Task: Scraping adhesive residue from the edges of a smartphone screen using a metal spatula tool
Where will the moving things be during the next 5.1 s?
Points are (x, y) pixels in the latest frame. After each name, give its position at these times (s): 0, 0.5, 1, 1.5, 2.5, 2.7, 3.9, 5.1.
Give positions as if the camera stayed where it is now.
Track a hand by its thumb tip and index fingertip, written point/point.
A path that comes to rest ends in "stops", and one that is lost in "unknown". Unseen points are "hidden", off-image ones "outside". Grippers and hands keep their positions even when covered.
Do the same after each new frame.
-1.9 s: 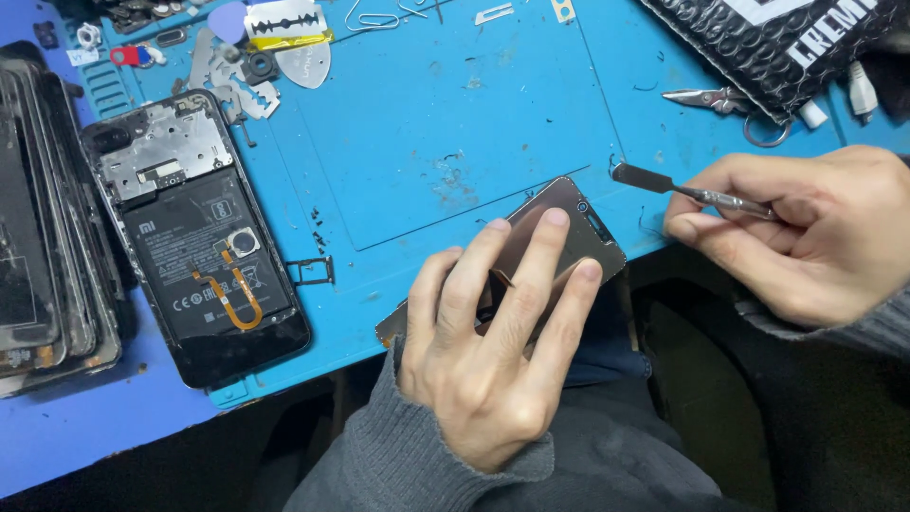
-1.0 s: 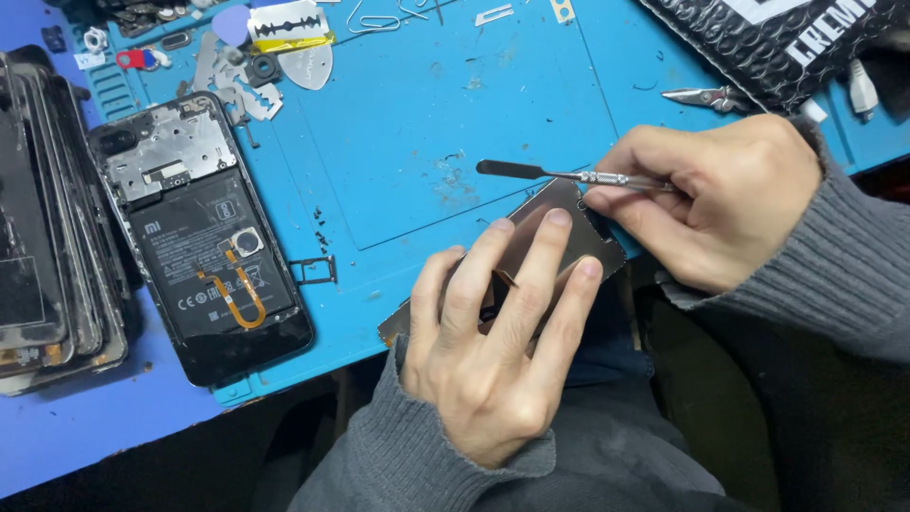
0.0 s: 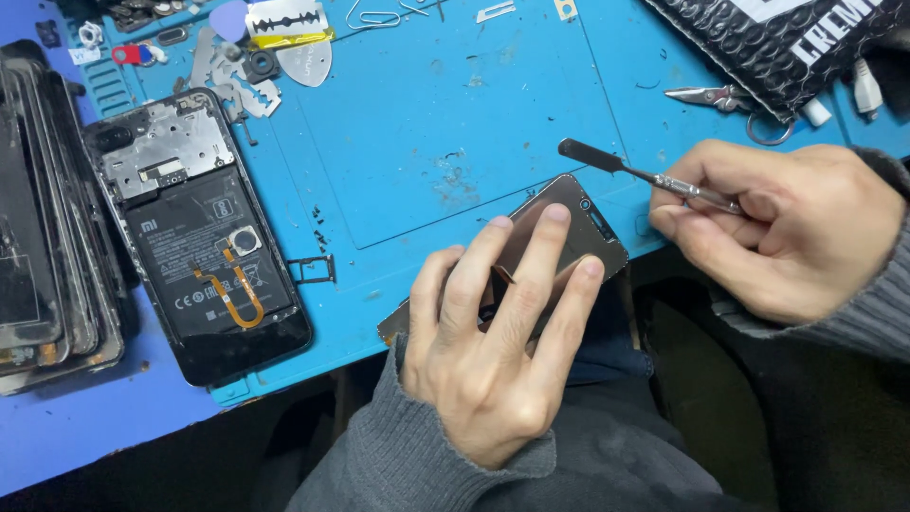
smartphone screen panel: (502, 272) (503, 274) (505, 272) (504, 271) (522, 279) (512, 277) (483, 286) (471, 302)
metal spatula tool: (674, 186) (695, 141) (613, 144) (651, 157) (812, 192) (853, 201) (628, 281) (644, 278)
left hand: (582, 269)/(590, 260) (583, 278)/(592, 261) (587, 272)/(593, 260) (584, 274)/(592, 259) (568, 325)/(603, 289) (567, 337)/(595, 298) (559, 299)/(578, 284) (555, 300)/(562, 289)
right hand: (666, 215)/(666, 224) (646, 195)/(638, 162) (598, 185)/(613, 196) (636, 197)/(646, 215) (847, 142)/(826, 101) (907, 148)/(854, 148) (747, 412)/(688, 370) (713, 302)/(659, 280)

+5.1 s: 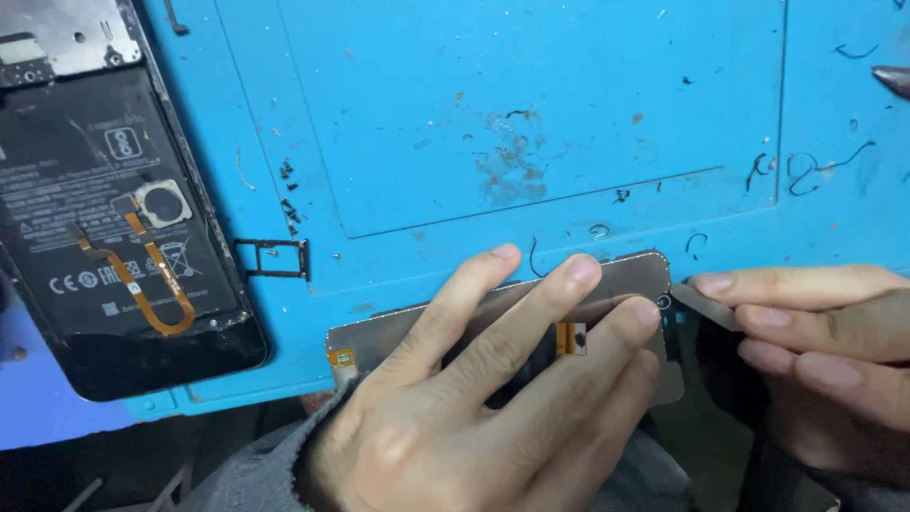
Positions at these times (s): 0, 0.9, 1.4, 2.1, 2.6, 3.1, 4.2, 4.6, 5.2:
smartphone screen panel: (505, 348) (526, 349) (530, 343) (547, 358) (562, 369) (545, 369) (546, 358) (520, 355) (526, 363)
metal spatula tool: (708, 306) (690, 300) (682, 295) (671, 289) (670, 292) (689, 305) (698, 307) (694, 318) (690, 302)
left hand: (640, 381)/(653, 366) (654, 371)/(668, 354) (656, 361)/(668, 346) (651, 402)/(683, 351) (662, 438)/(692, 363) (654, 426)/(679, 362) (715, 343)/(689, 343) (701, 341)/(657, 357) (720, 353)/(686, 349)
right hand: (797, 362)/(727, 313) (805, 442)/(728, 389) unknown

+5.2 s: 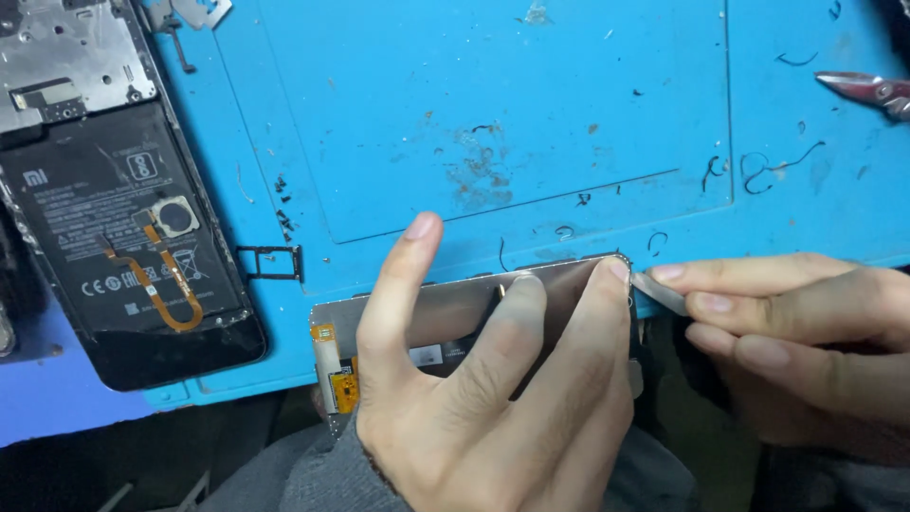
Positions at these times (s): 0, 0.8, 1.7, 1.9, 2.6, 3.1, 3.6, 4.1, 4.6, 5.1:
smartphone screen panel: (476, 341) (466, 345) (475, 351) (471, 352) (477, 349) (482, 350) (482, 356) (484, 360) (496, 421) (488, 437)
metal spatula tool: (663, 293) (667, 290) (665, 284) (662, 282) (663, 280) (662, 272) (651, 269) (655, 269) outside (842, 249)
left hand: (642, 326)/(624, 327) (615, 319)/(604, 334) (633, 310)/(625, 320) (628, 308)/(623, 323) (629, 291)/(630, 307) (638, 301)/(637, 307) (645, 298)/(646, 306) (640, 299)/(642, 307) (682, 463)/(675, 461) (687, 493)/(674, 462)
right hand: (748, 360)/(681, 320) (776, 370)/(704, 327) (750, 334)/(692, 309) (753, 345)/(712, 314) (735, 330)/(675, 300) (725, 327)/(668, 300) (713, 327)/(664, 299) (740, 317)/(678, 301) outside/(801, 256) (698, 292)/(696, 294)

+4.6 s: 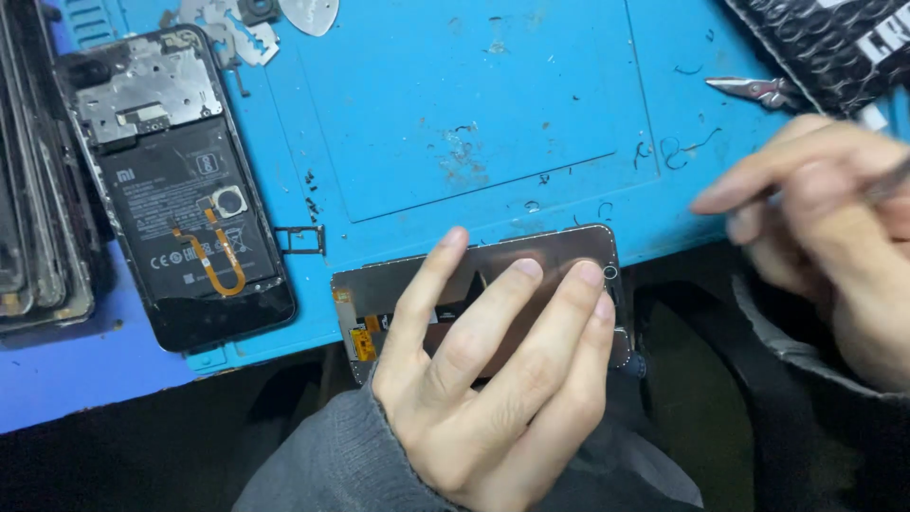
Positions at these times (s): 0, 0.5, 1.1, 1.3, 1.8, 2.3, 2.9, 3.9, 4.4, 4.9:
smartphone screen panel: (479, 310) (474, 317) (462, 305) (466, 299) (467, 293) (467, 292) (470, 294) (477, 294) (472, 292) (475, 286)
metal spatula tool: (884, 188) (724, 189) (673, 176) (643, 170) (649, 157) (754, 146) (685, 164) (624, 181) (625, 156) (693, 138)
left hand: (610, 320)/(606, 321) (606, 325)/(603, 319) (600, 295)/(590, 308) (606, 276)/(586, 303) (609, 272)/(588, 299) (603, 271)/(591, 297) (606, 284)/(594, 304) (614, 270)/(593, 303) (605, 267)/(588, 303) (606, 260)/(593, 291)
right hand: (783, 188)/(706, 205) (633, 237)/(634, 242) (621, 218)/(634, 239) (633, 207)/(666, 236) (655, 214)/(666, 229) (711, 176)/(750, 228) (617, 201)/(635, 220) (621, 210)/(654, 214) (641, 205)/(644, 215) (687, 201)/(689, 228)

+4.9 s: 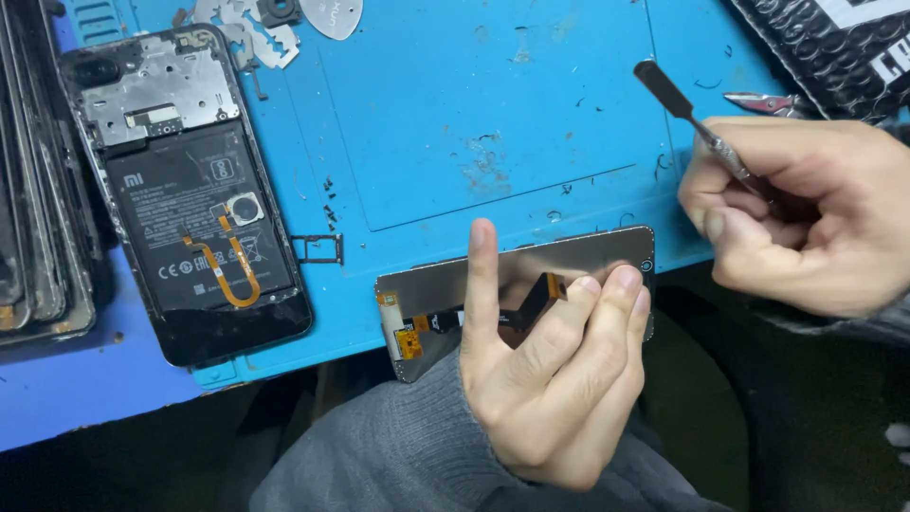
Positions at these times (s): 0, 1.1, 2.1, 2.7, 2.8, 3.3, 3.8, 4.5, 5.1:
smartphone screen panel: (516, 303) (525, 305) (524, 304) (528, 305) (527, 305) (524, 305) (533, 304) (502, 288) (496, 280)
metal spatula tool: (728, 156) (704, 204) (768, 215) (733, 199) (693, 221) (683, 207) (759, 195) (829, 228) (640, 297)
left hand: (654, 279)/(640, 309) (655, 290)/(650, 316) (651, 282)/(646, 319) (652, 285)/(645, 318) (654, 298)/(643, 317) (640, 285)/(636, 318) (645, 295)/(648, 316) (616, 340)/(598, 365) (607, 298)/(619, 331)
right hand: (720, 218)/(723, 244) (649, 251)/(651, 229) (726, 239)/(719, 241) (687, 267)/(673, 185) (657, 284)/(641, 205) (659, 226)/(665, 223) (692, 193)/(755, 223) (817, 238)/(769, 233) (698, 320)/(690, 293)

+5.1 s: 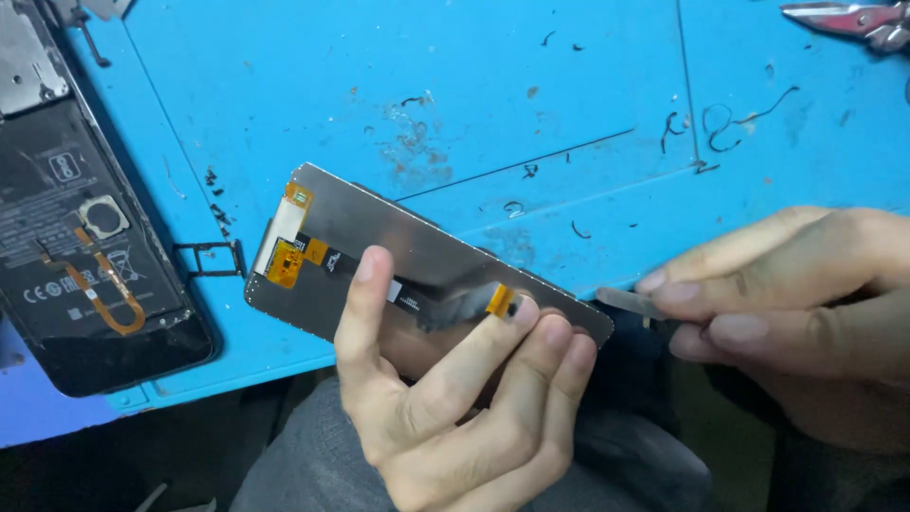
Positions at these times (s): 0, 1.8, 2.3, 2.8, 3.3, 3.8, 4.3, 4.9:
metal spatula tool: (633, 303) hidden hidden (640, 303) (648, 299) (627, 301) (614, 297) (637, 303)
left hand: (573, 322)/(586, 369) (573, 321)/(568, 349) (589, 322)/(591, 360) (593, 317)/(593, 362) (588, 329)/(595, 357) (591, 328)/(595, 361) (589, 325)/(590, 354) (591, 318)/(601, 351)

